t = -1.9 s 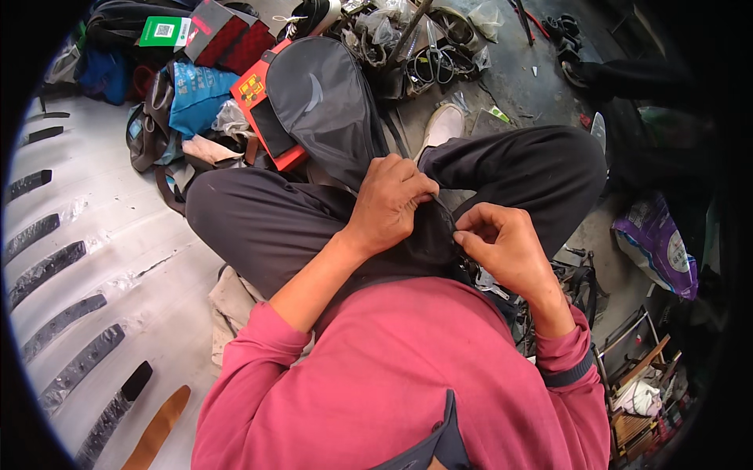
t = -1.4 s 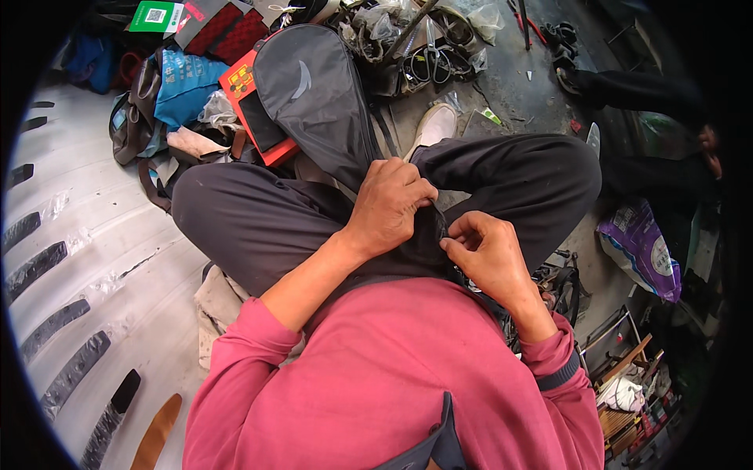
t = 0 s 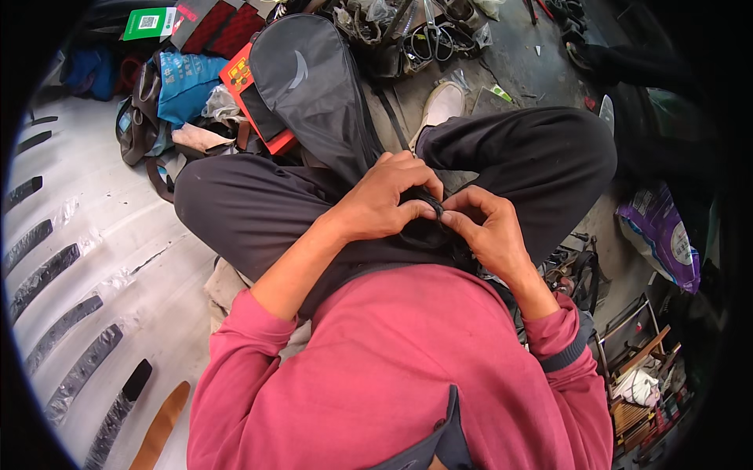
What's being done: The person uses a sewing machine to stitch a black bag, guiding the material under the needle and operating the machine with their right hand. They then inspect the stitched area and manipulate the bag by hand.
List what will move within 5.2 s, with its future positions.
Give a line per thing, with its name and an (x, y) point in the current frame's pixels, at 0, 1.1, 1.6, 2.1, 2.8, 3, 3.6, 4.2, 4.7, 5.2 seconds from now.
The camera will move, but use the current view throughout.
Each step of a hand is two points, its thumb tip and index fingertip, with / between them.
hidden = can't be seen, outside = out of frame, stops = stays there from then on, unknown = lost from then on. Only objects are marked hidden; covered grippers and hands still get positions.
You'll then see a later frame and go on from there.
black racket bag: (326, 117) (326, 111) (327, 107) (302, 134) (307, 135) (309, 134) (317, 126) (309, 126) (304, 124) (296, 124)
left hand: (432, 217)/(433, 197) (412, 216)/(410, 205) (390, 203)/(382, 184) (357, 239)/(379, 251) (370, 244)/(385, 243) (372, 244)/(389, 241) (371, 243)/(383, 234) (388, 231)/(392, 229) (383, 232)/(384, 226) (363, 229)/(388, 249)
right hand: (446, 215)/(449, 210) (439, 242)/(439, 217) (423, 235)/(423, 213) (394, 242)/(393, 218) (403, 236)/(402, 213) (405, 232)/(403, 211) (410, 226)/(406, 209) (392, 209)/(397, 220) (380, 197)/(391, 210) (367, 191)/(378, 200)

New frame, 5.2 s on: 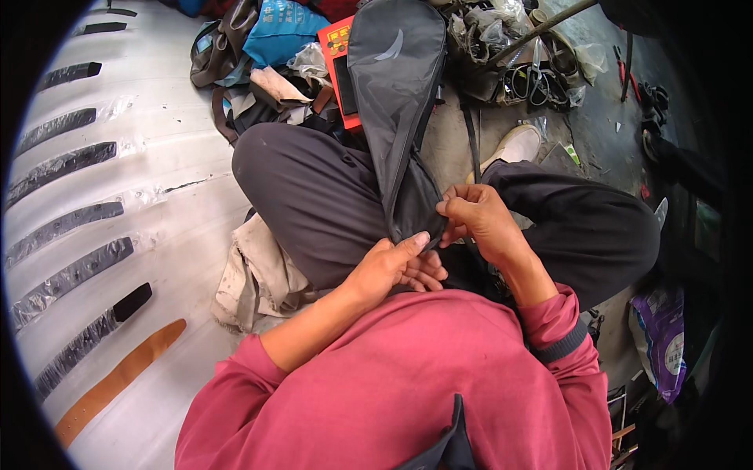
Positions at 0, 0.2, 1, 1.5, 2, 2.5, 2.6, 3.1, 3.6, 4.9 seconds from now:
black racket bag: (395, 112) (394, 112) (382, 109) (400, 103) (414, 93) (414, 92) (413, 92) (414, 96) (411, 95) (399, 91)
left hand: (422, 235)/(435, 262) (416, 237)/(434, 260) (396, 230)/(410, 225) (413, 253)/(404, 258) (447, 211)/(447, 196) (444, 220)/(445, 203) (445, 222)/(448, 206) (433, 227)/(431, 222) (427, 225)/(437, 216) (426, 214)/(442, 212)
right hand: (439, 202)/(446, 214) (433, 203)/(442, 214) (424, 187)/(426, 200) (442, 217)/(446, 193) (461, 236)/(469, 215) (461, 244)/(469, 230) (459, 245)/(466, 230) (447, 238)/(445, 241) (444, 240)/(448, 240) (451, 236)/(456, 226)

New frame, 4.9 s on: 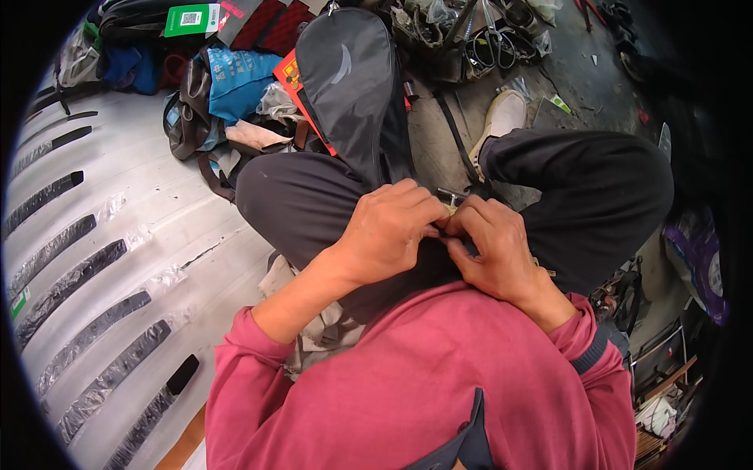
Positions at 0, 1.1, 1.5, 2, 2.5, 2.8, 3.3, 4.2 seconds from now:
black racket bag: (359, 113) (351, 119) (346, 115) (338, 115) (295, 99) (274, 63) outside outside
left hand: (425, 225)/(438, 220) (422, 204)/(426, 197) (429, 198)/(432, 191) (431, 185)/(432, 182) (383, 131)/(366, 119) (305, 2)/outside outside outside
right hand: (457, 239)/(458, 228) (455, 222)/(463, 216) (456, 217)/(467, 212) (460, 201)/(468, 200) (433, 155)/(442, 147) (369, 25)/(379, 28) outside outside

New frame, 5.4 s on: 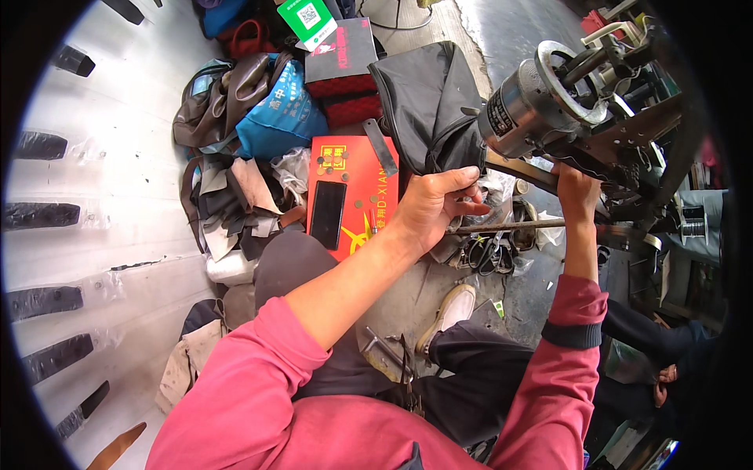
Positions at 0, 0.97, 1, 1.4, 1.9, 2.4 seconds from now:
left hand: (469, 169)/(476, 180) (463, 162)/(467, 186) (464, 164)/(468, 187) (459, 164)/(467, 178) (452, 164)/(467, 167) (461, 159)/(471, 169)
right hand: (562, 153)/(559, 152) (594, 171)/(578, 172) (595, 179)/(578, 182) (547, 206)/(555, 192) (478, 149)/(488, 144) (484, 174)/(488, 166)

